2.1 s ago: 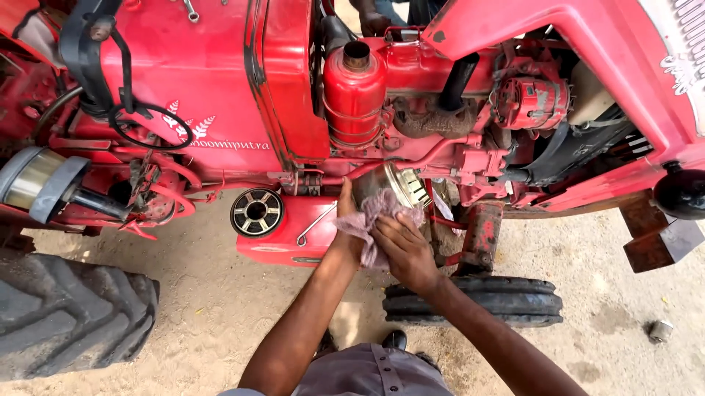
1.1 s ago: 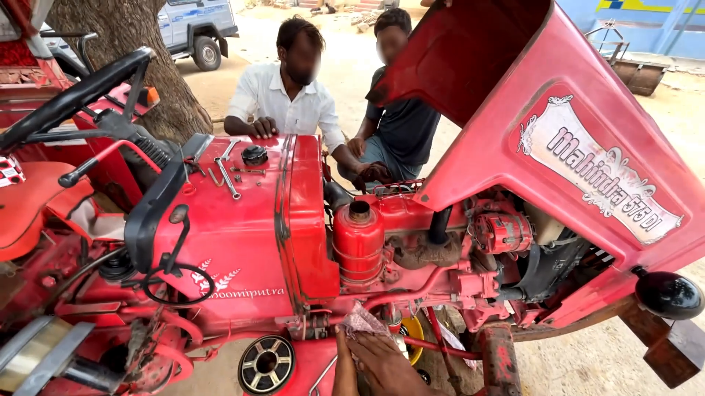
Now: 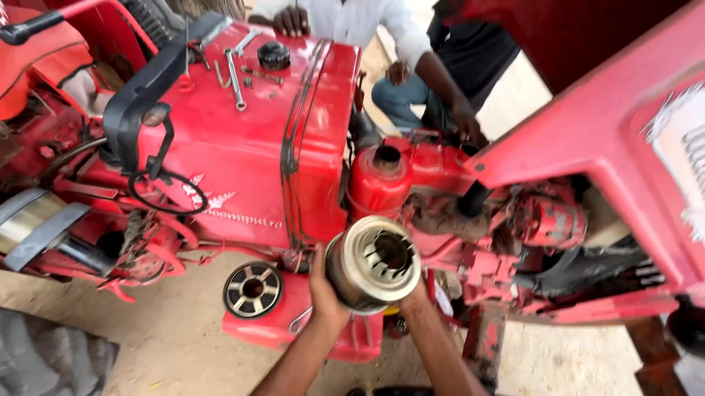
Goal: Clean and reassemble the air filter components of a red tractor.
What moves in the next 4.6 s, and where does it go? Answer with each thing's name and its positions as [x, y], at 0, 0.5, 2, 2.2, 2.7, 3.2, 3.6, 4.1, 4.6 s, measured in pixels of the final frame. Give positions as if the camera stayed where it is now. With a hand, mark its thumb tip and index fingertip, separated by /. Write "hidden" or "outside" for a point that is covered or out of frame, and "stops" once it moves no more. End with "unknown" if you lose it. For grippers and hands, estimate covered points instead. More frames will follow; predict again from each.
metal air filter canister: [372, 264] [373, 249] [359, 287] [368, 277] [350, 280] [359, 280] [343, 279] [349, 277] [353, 275]
pinkish cleaning rag: hidden [384, 295] [368, 283] [344, 270] [364, 279] [357, 280] [370, 288] [372, 277] [373, 281]
left hand: [322, 244]/[353, 236] [350, 268]/[359, 266] [338, 269]/[355, 261] [331, 264]/[350, 259] [322, 260]/[337, 251] [335, 256]/[348, 249] [321, 250]/[332, 246] [328, 248]/[332, 247] [338, 238]/[345, 239]
right hand: [407, 250]/[388, 243] [361, 288]/[378, 263] [367, 266]/[362, 255] [342, 285]/[337, 266] [367, 261]/[378, 254] [358, 289]/[348, 272] [376, 294]/[376, 279] [375, 282]/[371, 260] [379, 286]/[377, 265]

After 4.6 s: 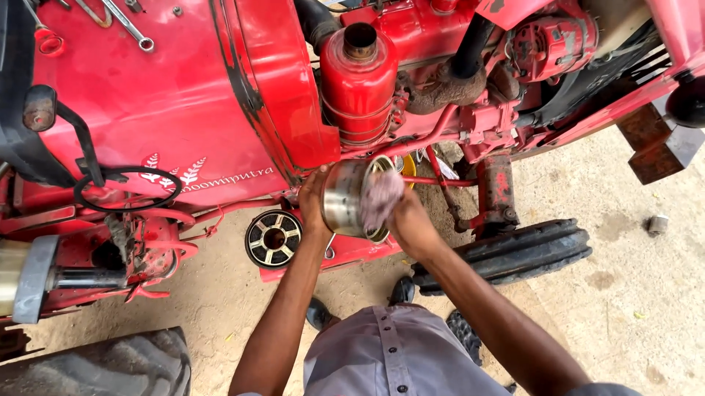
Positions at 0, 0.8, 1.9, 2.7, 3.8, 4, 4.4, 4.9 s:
metal air filter canister: [355, 199] [354, 187] [375, 194] [381, 182] [375, 192] [372, 196] [379, 199] [380, 192]
pinkish cleaning rag: [380, 198] [360, 222] [381, 243] [372, 221] [383, 194] [381, 201] [379, 225] [371, 233]
left hand: [323, 167]/[331, 164] [314, 165]/[331, 159] [337, 170]/[326, 165] [376, 188]/[342, 157] [372, 188]/[330, 157] [367, 187]/[324, 160] [382, 194]/[342, 156] [386, 199]/[353, 157]
right hand: [388, 202]/[378, 180] [363, 216]/[357, 195] [364, 209]/[380, 191] [376, 214]/[363, 203] [387, 219]/[369, 195] [390, 228]/[367, 204] [391, 228]/[375, 208] [373, 225]/[366, 215]

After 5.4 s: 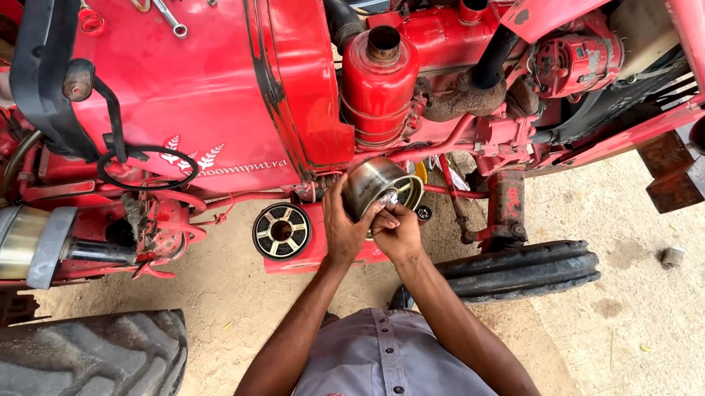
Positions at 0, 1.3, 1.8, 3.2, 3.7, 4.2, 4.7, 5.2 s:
metal air filter canister: [381, 190] [370, 201] [369, 202] [385, 206] [371, 191] [393, 200] [391, 195] [365, 198]
pinkish cleaning rag: [388, 204] [382, 204] [382, 213] [388, 198] [398, 221] [397, 209] [389, 217] [441, 165]
left hand: [377, 205]/[343, 175] [354, 185]/[332, 174] [351, 184]/[339, 172] [374, 195]/[341, 169] [357, 180]/[321, 156] [394, 198]/[358, 157] [382, 204]/[346, 174] [349, 184]/[316, 175]
right hand: [388, 203]/[385, 203] [380, 185]/[388, 174] [372, 200]/[372, 187] [388, 209]/[388, 179] [410, 219]/[395, 204] [391, 233]/[388, 206] [397, 207]/[400, 211] [448, 186]/[440, 157]

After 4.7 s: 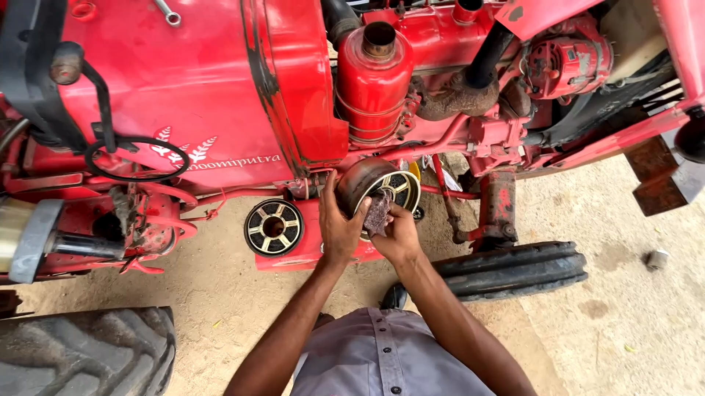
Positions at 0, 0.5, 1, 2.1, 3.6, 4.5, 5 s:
metal air filter canister: [378, 190] [352, 194] [365, 197] [375, 202] [380, 204] [371, 208] [368, 217]
pinkish cleaning rag: [377, 213] [427, 161] [374, 225] [356, 227] [362, 214] [401, 189] [381, 204]
left hand: [369, 200]/[333, 170] [336, 180]/[303, 171] [361, 191]/[324, 165] [358, 190]/[322, 168] [353, 190]/[337, 182] [350, 195]/[333, 183] [351, 208]/[328, 179]
right hand: [384, 203]/[387, 207] [434, 182]/[427, 153] [378, 218]/[370, 210] [365, 216]/[357, 200] [358, 211]/[365, 199] [399, 190]/[403, 173] [387, 207]/[394, 199]

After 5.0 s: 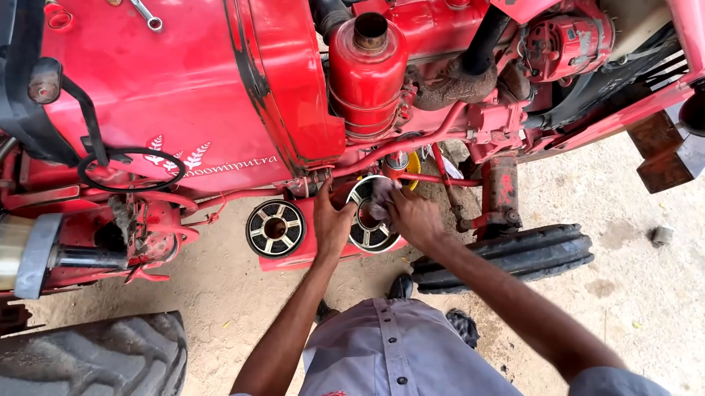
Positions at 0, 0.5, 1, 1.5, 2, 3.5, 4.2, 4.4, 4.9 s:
metal air filter canister: [370, 213] [368, 207] [369, 207] [368, 200] [363, 198] [348, 197] [386, 214] [386, 232] [369, 235]
pinkish cleaning rag: [382, 200] [374, 214] [379, 218] [387, 195] [388, 183] [459, 185] [432, 198] [418, 198] [378, 200]
left hand: [352, 205]/[328, 177] [352, 200]/[321, 170] [353, 200]/[323, 168] [358, 195]/[325, 160] [347, 194]/[316, 159] [323, 191]/[315, 180] [352, 192]/[345, 172] [403, 242]/[396, 213] [342, 191]/[366, 202]
right hand: [389, 204]/[396, 195] [380, 216]/[388, 215] [383, 223]/[378, 216] [389, 212]/[393, 188] [397, 198]/[400, 178] [477, 191]/[463, 173] [424, 192]/[406, 184] [413, 198]/[392, 199] [374, 221]/[371, 205]

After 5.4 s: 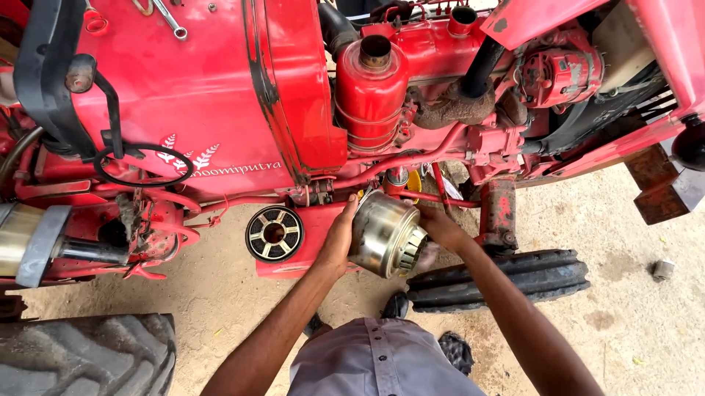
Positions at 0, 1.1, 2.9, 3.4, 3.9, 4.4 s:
metal air filter canister: [387, 234] [369, 211] [373, 211] [339, 209] [378, 234] [364, 228]
pinkish cleaning rag: [425, 253] [360, 180] [406, 240] [384, 243] [384, 229] [365, 212]
left hand: [351, 197]/[373, 207] [338, 188]/[362, 191] [315, 194]/[352, 181] [294, 198]/[327, 184] [357, 245]/[361, 236] [328, 208]/[355, 203]
right hand: [413, 210]/[405, 209] [362, 233]/[354, 199] [376, 248]/[372, 231] [388, 258]/[391, 238] [369, 198]/[377, 191] [355, 244]/[350, 216]

